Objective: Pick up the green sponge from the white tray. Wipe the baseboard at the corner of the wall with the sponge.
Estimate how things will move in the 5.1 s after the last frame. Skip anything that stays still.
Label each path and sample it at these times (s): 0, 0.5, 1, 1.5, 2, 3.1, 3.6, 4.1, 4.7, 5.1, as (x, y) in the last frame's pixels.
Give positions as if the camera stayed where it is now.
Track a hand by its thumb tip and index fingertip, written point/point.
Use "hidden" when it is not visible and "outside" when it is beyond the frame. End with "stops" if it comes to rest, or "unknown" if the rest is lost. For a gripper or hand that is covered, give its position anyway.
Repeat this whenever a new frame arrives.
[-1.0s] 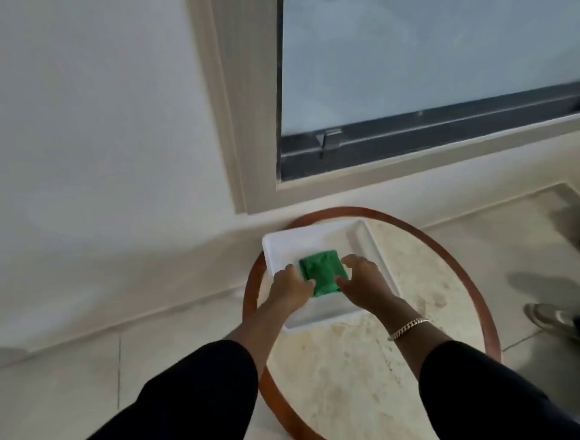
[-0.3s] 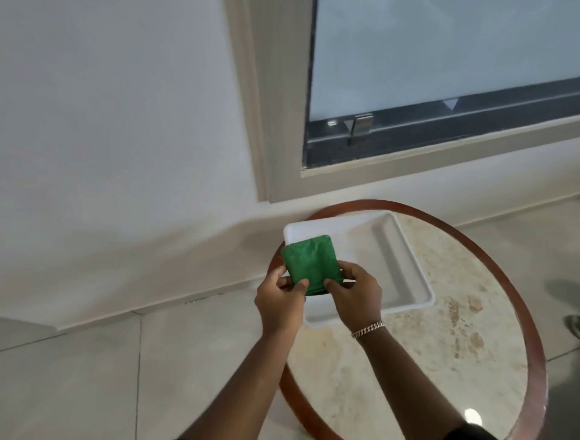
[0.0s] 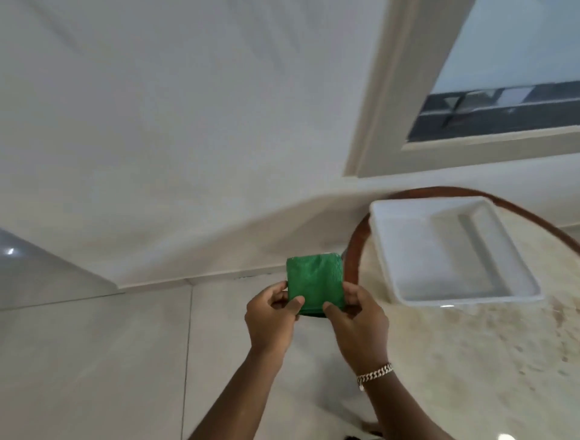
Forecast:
folded green cloth sponge: (315, 284) (253, 312) (254, 297) (265, 282) (271, 279) (231, 291) (227, 287) (255, 284) (247, 286) (239, 283)
left hand: (299, 300)/(290, 283) (245, 325)/(244, 315) (232, 314)/(222, 297) (229, 306)/(216, 289) (221, 313)/(208, 298) (219, 312)/(206, 296) (216, 317)/(202, 302) stops
right hand: (328, 307)/(336, 286) (261, 323)/(264, 310) (247, 301)/(256, 290) (258, 285)/(268, 278) (266, 282)/(277, 277) (228, 286)/(234, 286) (222, 287)/(229, 290) (252, 278)/(259, 280) (244, 285)/(251, 282) (233, 286)/(240, 283)

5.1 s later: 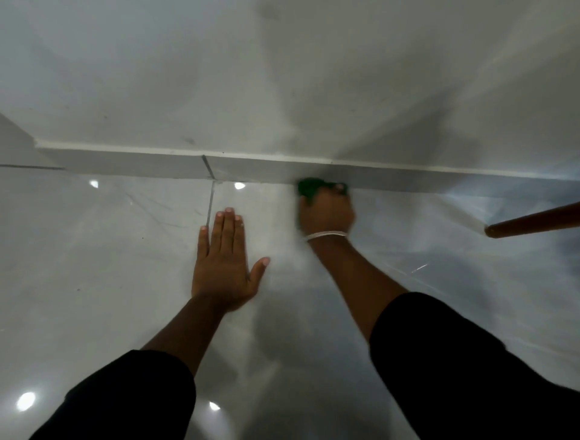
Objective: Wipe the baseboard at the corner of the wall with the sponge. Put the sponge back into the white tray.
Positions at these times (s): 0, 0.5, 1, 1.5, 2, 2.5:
folded green cloth sponge: (319, 195) (388, 202) (264, 197) (386, 276) hidden hidden
left hand: (264, 257)/(236, 217) (264, 258)/(236, 217) (266, 257)/(236, 216) (306, 219)/(349, 250) unknown
right hand: (307, 198)/(320, 196) (383, 195)/(393, 196) (261, 191)/(272, 188) (366, 265)/(391, 258) unknown

